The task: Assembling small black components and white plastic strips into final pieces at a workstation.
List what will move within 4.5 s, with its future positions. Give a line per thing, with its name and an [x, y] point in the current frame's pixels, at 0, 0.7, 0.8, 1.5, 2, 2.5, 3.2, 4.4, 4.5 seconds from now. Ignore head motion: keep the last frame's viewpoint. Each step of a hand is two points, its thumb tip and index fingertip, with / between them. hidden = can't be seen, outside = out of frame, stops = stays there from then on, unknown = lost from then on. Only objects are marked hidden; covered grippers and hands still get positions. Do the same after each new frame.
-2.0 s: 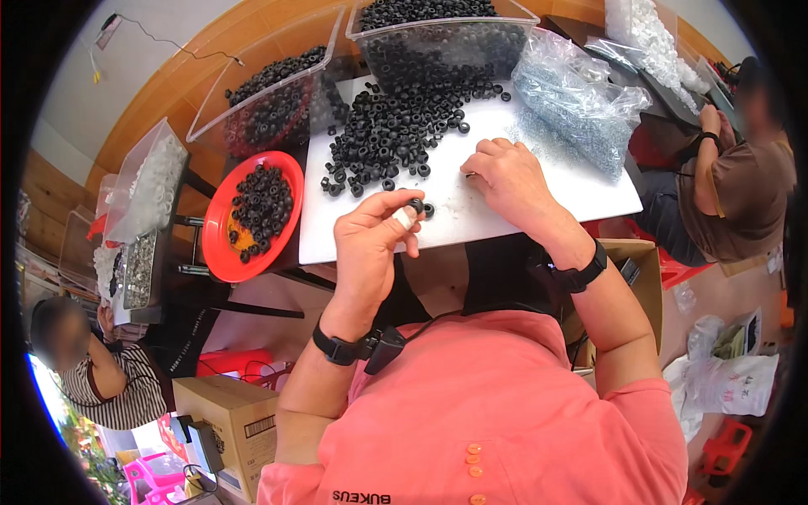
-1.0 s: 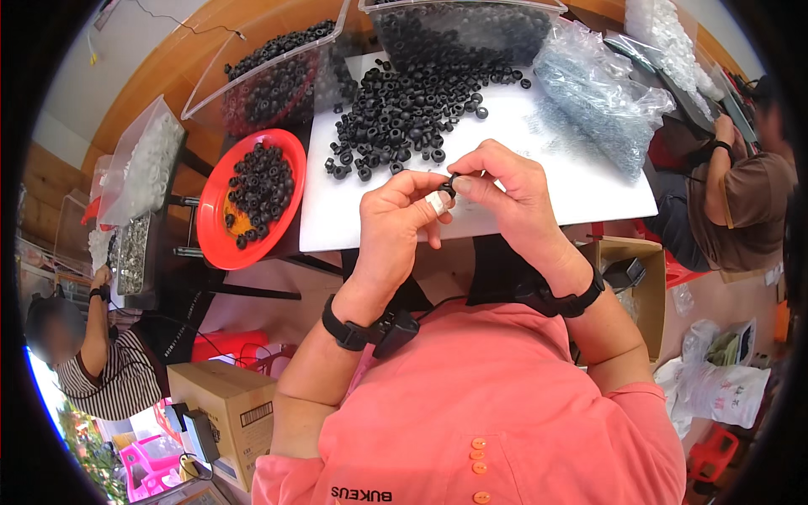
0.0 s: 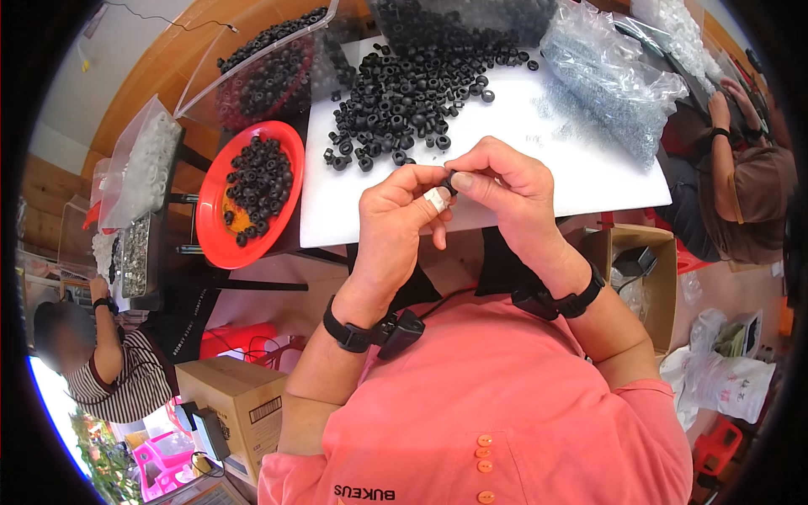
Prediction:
round black plastic shell: [448, 186] [455, 191] [451, 187] [459, 198] [465, 208] [355, 182] hidden hidden hidden
left hand: [444, 189]/[450, 174] [451, 191]/[454, 183] [451, 188]/[454, 180] [450, 193]/[456, 183] [454, 205]/[464, 203] [347, 201]/[354, 181] [443, 187]/[447, 182] [419, 190]/[426, 174] [418, 190]/[425, 173]
right hand: [460, 179]/[456, 175] [467, 193]/[472, 184] [462, 194]/[472, 184] [465, 210]/[471, 197] [460, 216]/[477, 203] [480, 193]/[495, 164] [526, 153]/[528, 151] [518, 114]/[515, 105] [522, 116]/[517, 109]

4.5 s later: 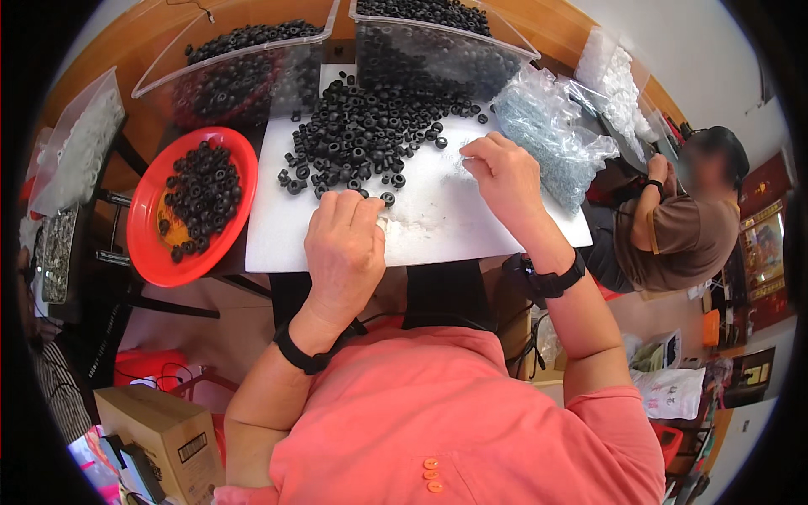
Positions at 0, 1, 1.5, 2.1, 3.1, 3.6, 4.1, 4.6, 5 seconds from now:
round black plastic shell: [418, 225] [418, 225] [418, 225] [418, 225] [418, 225] [418, 225] [411, 228] stops
tiny metal spring: hidden [421, 217] [412, 224] hidden hidden hidden hidden [403, 221] [403, 225]
left hand: [368, 223]/[380, 207] [405, 229]/[403, 221] [398, 224]/[403, 220] [484, 360]/[496, 320] [563, 426]/[578, 414] [356, 239]/[361, 226] [352, 219]/[358, 210] [380, 232]/[385, 217] [387, 233]/[399, 218]
right hand: [468, 164]/[466, 157] [432, 223]/[437, 214] [424, 226]/[419, 221] [466, 185]/[462, 186] [452, 192]/[450, 192] [462, 194]/[457, 198] [455, 202]/[455, 204] [419, 227]/[419, 225] [415, 233]/[417, 226]

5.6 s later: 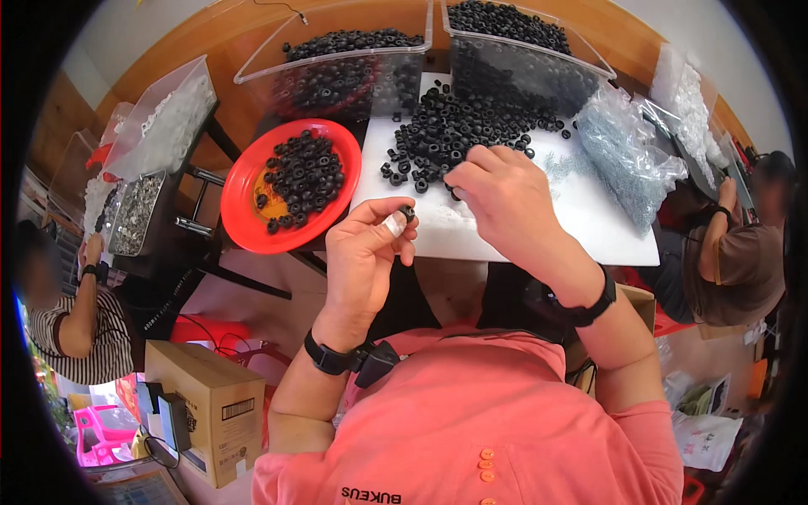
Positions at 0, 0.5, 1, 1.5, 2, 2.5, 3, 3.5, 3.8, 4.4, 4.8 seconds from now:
round black plastic shell: [407, 213] [422, 234] [429, 239] [428, 238] [422, 238] [412, 237] [462, 218] [461, 214] [465, 219] [475, 223] [473, 220]
small black plastic plunger: hidden hidden hidden hidden hidden [496, 202] [490, 204] [488, 206] [487, 208] [485, 212] [481, 211]
left hand: [401, 216]/[411, 201] [413, 238]/[424, 222] [420, 244]/[431, 231] [421, 243]/[431, 228] [414, 241]/[424, 226] [409, 240]/[418, 224] [456, 218]/[465, 206] [456, 217]/[464, 203] [462, 220]/[467, 209] [471, 226]/[478, 213] [469, 224]/[474, 214]
right hand: [469, 192]/[462, 187] [405, 164]/[402, 162] [404, 160]/[402, 161] [409, 157]/[405, 153] [507, 196]/[500, 190] [514, 207]/[519, 203] [496, 205]/[498, 199] [500, 206]/[500, 201] [516, 204]/[518, 198] [493, 217]/[498, 208] [487, 217]/[492, 211]

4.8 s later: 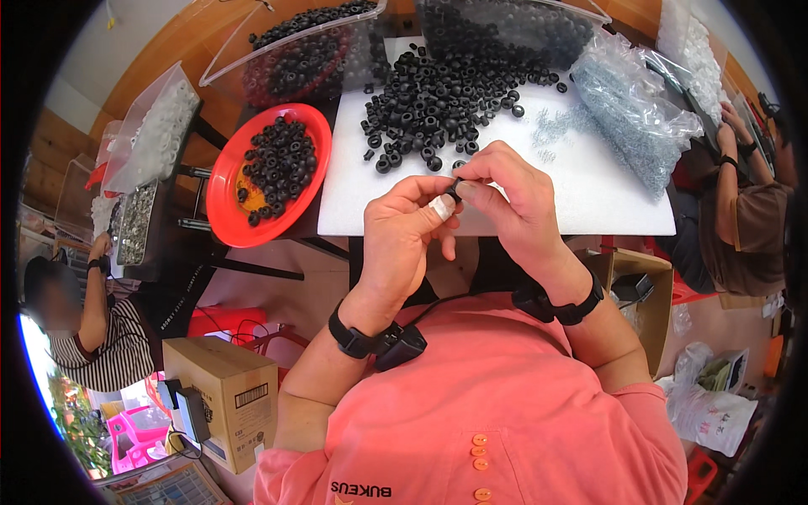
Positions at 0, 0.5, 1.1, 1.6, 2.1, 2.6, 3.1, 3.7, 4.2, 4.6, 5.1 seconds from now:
round black plastic shell: [453, 192] [454, 197] [453, 199] [455, 197] [466, 197] [465, 206] [476, 202] [475, 201] [475, 201] [475, 200] hidden
left hand: [447, 197]/[454, 185] [450, 199]/[455, 187] [447, 199]/[451, 187] [446, 198]/[453, 188] [457, 200]/[466, 197] [461, 205]/[466, 208] [467, 199]/[475, 209] [452, 223]/[465, 209] [455, 218]/[470, 206] [463, 205]/[473, 196] [463, 212]/[472, 200]
right hand: [466, 187]/[469, 181] [472, 192]/[472, 182] [454, 211]/[472, 199] [465, 209]/[475, 198] [464, 207]/[481, 195] [457, 213]/[479, 202] [456, 216]/[485, 210] [472, 217]/[482, 202] [480, 212]/[482, 200] [494, 197]/[493, 197] [488, 196]/[491, 196]

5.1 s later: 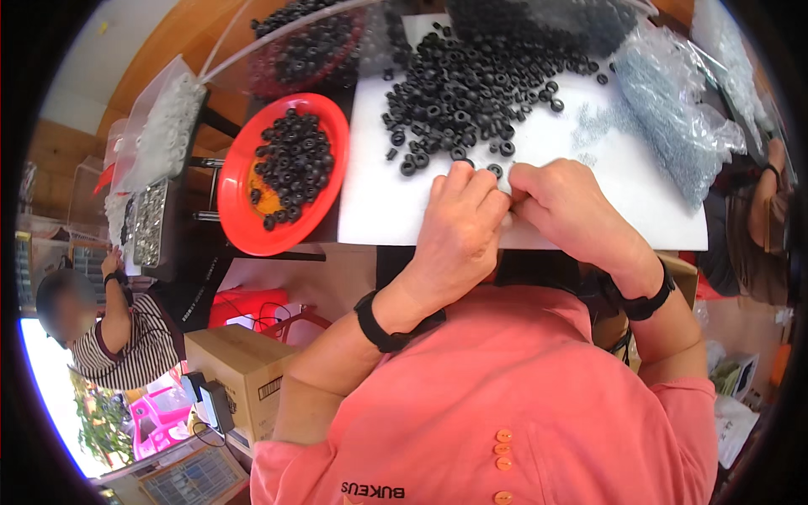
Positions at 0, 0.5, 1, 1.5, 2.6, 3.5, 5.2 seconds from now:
tiny metal spring: hidden hidden hidden hidden hidden [559, 184] [535, 184]
left hand: [495, 218]/[506, 208] [311, 162]/[297, 135] [469, 174]/[479, 159] [488, 196]/[507, 182] [494, 201]/[505, 185] [541, 183]/[542, 185] [407, 189]/[416, 170]
right hand: [522, 202]/[526, 201] [575, 183]/[580, 189] [578, 166]/[584, 168] [592, 145]/[588, 128] [572, 162]/[571, 156] [563, 189]/[559, 177] [541, 192]/[541, 185]

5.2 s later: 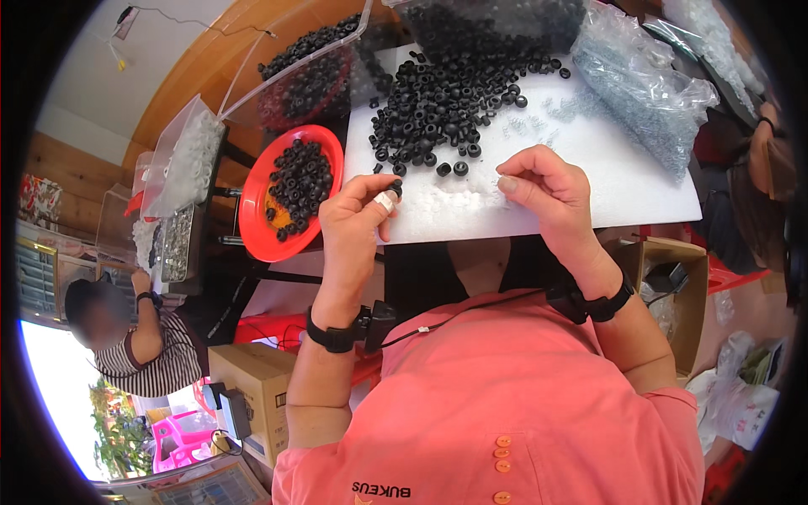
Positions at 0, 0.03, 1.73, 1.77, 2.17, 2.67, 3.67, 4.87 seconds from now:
round black plastic shell: [395, 189] [399, 190] [457, 200] [456, 200] [452, 191] [458, 197] [469, 201] [470, 204]
small black plastic plunger: hidden hidden hidden hidden [522, 192] [523, 196] [489, 180] [471, 195]
left hand: [391, 195]/[397, 178] [398, 196]/[404, 180] [452, 204]/[462, 187] [452, 203]/[462, 187] [444, 195]/[457, 178] [451, 203]/[462, 184] [464, 208]/[471, 190] [465, 206]/[471, 197]
right hand: [504, 182]/[505, 176] [504, 181]/[505, 175] [514, 180]/[510, 167] [515, 178]/[510, 167] [548, 165]/[551, 158] [531, 199]/[536, 191] [498, 183]/[501, 175] [486, 208]/[485, 199]

